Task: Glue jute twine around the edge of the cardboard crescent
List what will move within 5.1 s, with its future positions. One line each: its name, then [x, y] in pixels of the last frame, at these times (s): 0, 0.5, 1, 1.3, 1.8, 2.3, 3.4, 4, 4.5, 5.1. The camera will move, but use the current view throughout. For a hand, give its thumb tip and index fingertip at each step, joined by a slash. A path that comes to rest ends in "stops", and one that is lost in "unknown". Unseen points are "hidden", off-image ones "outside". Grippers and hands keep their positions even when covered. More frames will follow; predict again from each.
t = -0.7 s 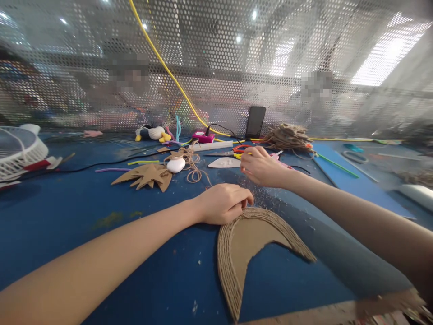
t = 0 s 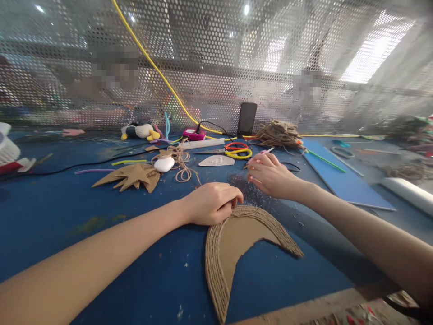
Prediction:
right hand: [253, 175]/[251, 176] [260, 174]/[260, 176] [264, 174]/[258, 177] [270, 174]/[261, 177] [271, 180]/[269, 181] [267, 175]/[265, 178] [263, 176]/[262, 175] [264, 167]/[264, 169] [259, 174]/[259, 176] [258, 175]/[257, 178]

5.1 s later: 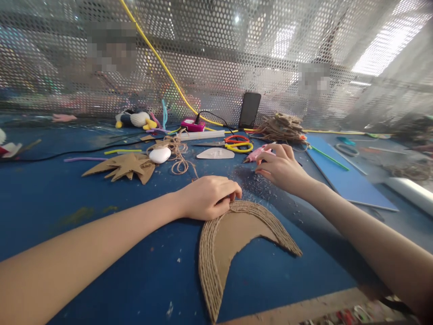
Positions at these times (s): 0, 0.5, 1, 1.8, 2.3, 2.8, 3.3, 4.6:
right hand: [257, 170]/[256, 173] [260, 178]/[260, 182] [259, 175]/[260, 177] [263, 163]/[265, 168] [259, 170]/[257, 175] [257, 171]/[256, 174] [248, 176]/[247, 178] [241, 139]/[234, 134]

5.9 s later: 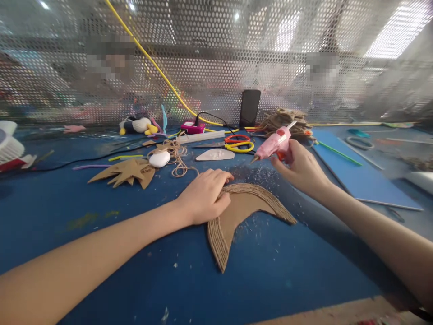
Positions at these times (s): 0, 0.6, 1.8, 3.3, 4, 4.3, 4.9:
pink hot glue gun: [275, 144] [260, 165] [259, 168] [260, 173] [268, 160] stops
left hand: [227, 193]/[232, 183] [227, 190]/[227, 192] [228, 190]/[229, 192] [226, 202]/[229, 193] [230, 196]/[235, 193] [230, 193]/[234, 196] [230, 194]/[233, 197]
right hand: [273, 159]/[282, 156] [268, 172]/[270, 171] [270, 170]/[268, 172] [272, 171]/[258, 159] [273, 166]/[273, 153] [262, 191]/[256, 194] [261, 194]/[252, 197]

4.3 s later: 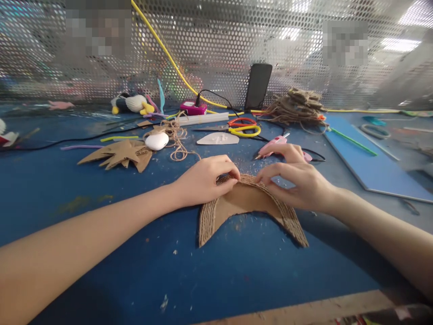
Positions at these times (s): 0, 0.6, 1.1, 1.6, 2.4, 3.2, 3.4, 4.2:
left hand: [234, 180]/[237, 182] [233, 180]/[237, 184] [233, 181]/[239, 184] [234, 182]/[240, 185] [238, 183]/[237, 187] [235, 188]/[236, 189] stops
right hand: [269, 178]/[262, 181] [267, 182]/[257, 184] [266, 185]/[253, 187] [266, 179]/[252, 186] [279, 155]/[271, 155] [289, 136]/[278, 133] [296, 125]/[281, 116] [272, 155]/[260, 149]

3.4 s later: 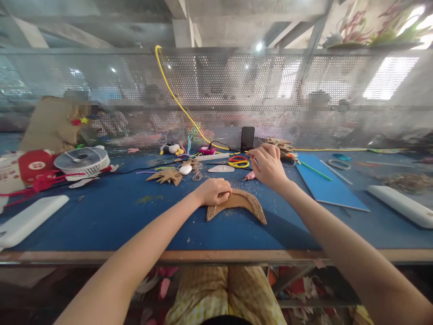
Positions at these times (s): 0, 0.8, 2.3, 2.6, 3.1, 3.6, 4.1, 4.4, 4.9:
pink hot glue gun: [252, 175] [252, 175] [252, 175] [258, 174] [257, 173] [260, 168] [250, 164] [241, 174] [240, 174]
left hand: [227, 194]/[229, 196] [227, 194]/[231, 194] [226, 194]/[223, 192] stops
right hand: [252, 160]/[246, 157] [249, 176]/[243, 173] [260, 171]/[261, 170] [260, 178]/[263, 176] [260, 178]/[264, 177] [261, 172]/[267, 174] [252, 172]/[256, 170] [245, 178]/[248, 178] [245, 178]/[246, 177]

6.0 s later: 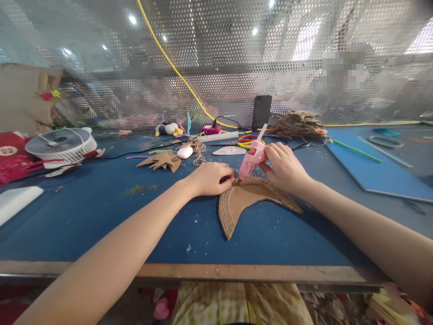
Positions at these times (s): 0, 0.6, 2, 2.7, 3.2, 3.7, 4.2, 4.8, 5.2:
pink hot glue gun: [254, 158] [255, 157] [275, 147] [278, 157] stops
left hand: [232, 180]/[230, 182] [231, 180]/[230, 183] [232, 190]/[243, 179] [234, 189]/[245, 180] [238, 184]/[238, 182] [237, 186]/[238, 186] [235, 187]/[238, 189] [231, 188]/[236, 191] [231, 188]/[236, 190]
right hand: [261, 163]/[262, 163] [263, 160]/[262, 161] [280, 155]/[291, 135] [268, 159]/[260, 162] [269, 181]/[262, 188] [263, 183]/[257, 190] [262, 183]/[255, 190] [261, 183]/[252, 188] [260, 186]/[249, 191]

